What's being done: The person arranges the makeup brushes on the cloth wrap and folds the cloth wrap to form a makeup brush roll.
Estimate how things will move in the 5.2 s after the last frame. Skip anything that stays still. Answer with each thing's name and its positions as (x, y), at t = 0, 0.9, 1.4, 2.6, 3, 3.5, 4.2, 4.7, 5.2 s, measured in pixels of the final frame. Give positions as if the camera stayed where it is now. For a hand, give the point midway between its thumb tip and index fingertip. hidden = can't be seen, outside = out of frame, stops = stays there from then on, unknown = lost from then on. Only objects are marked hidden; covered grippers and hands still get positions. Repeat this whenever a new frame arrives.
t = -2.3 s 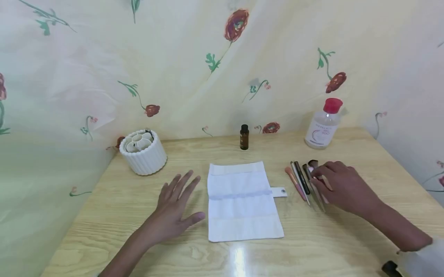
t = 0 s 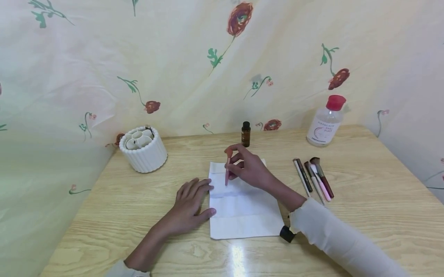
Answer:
peach makeup brush: (228, 168) (216, 191) (219, 203) stops
thin white makeup brush: (302, 181) (302, 181) (302, 181) (302, 181) (302, 181) (289, 159) (245, 157) (234, 170) (232, 187)
right hand: (234, 160) (223, 178) (222, 190) (309, 170) (306, 173) (293, 154) (254, 145) (241, 154) (237, 171)

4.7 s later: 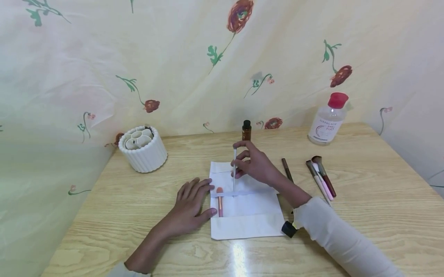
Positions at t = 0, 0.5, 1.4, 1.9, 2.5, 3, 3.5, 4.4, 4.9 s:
thin white makeup brush: (234, 169) (233, 187) (235, 198) stops
black makeup brush: (287, 172) (287, 172) (287, 172) (290, 176) (286, 159) (263, 159) (246, 170) (244, 197) (244, 202)
right hand: (241, 154) (238, 171) (267, 163) (292, 167) (289, 147) (268, 145) (253, 156) (249, 180) (250, 188)

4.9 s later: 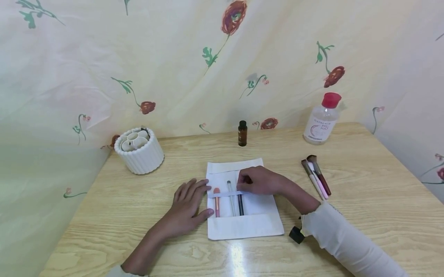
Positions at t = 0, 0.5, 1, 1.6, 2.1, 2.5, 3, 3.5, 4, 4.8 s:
white makeup brush with dark head: (313, 181) (313, 181) (315, 183) (302, 171) (273, 153) (257, 161) (249, 178) (250, 194) stops
right hand: (246, 188) (281, 157) (314, 170) (302, 162) (279, 138) (265, 142) (255, 159) (254, 179) (260, 181) (318, 170)

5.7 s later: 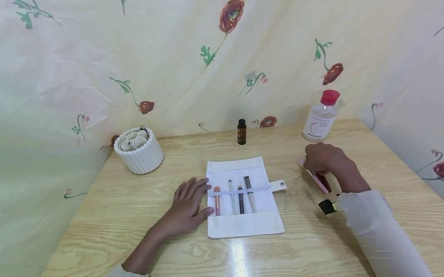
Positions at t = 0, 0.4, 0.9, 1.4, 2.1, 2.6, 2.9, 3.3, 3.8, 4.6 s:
light pink makeup brush: (302, 170) (297, 168) (276, 155) (260, 164) (256, 179) (258, 191) (259, 194) stops
large burgundy makeup brush: (322, 177) (322, 177) (322, 177) (322, 177) (322, 177) (322, 177) (322, 177) (322, 177) (322, 177) (306, 158)

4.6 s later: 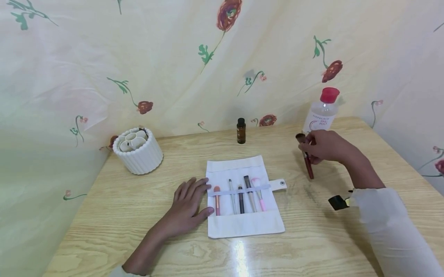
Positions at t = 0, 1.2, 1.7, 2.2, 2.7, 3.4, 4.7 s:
white cloth brush wrap: (241, 195) (241, 195) (241, 195) (241, 195) (241, 195) (242, 196) (248, 189)
large burgundy makeup brush: (306, 156) (265, 163) (264, 171) (265, 187) (265, 191) (245, 164) (245, 164)
right hand: (310, 150) (271, 150) (268, 157) (267, 172) (269, 173) (235, 235) (287, 209)

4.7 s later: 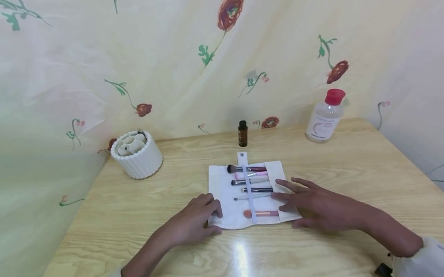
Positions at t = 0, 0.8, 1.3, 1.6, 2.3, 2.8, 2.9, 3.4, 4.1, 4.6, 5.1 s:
left hand: (227, 225) (228, 207) (226, 214) (226, 208) (225, 200) (226, 206) (226, 205) (225, 201) stops
right hand: (292, 217) (290, 203) (291, 210) (291, 205) (291, 199) (291, 203) (291, 201) (293, 191) (293, 186) (293, 182) (290, 194)

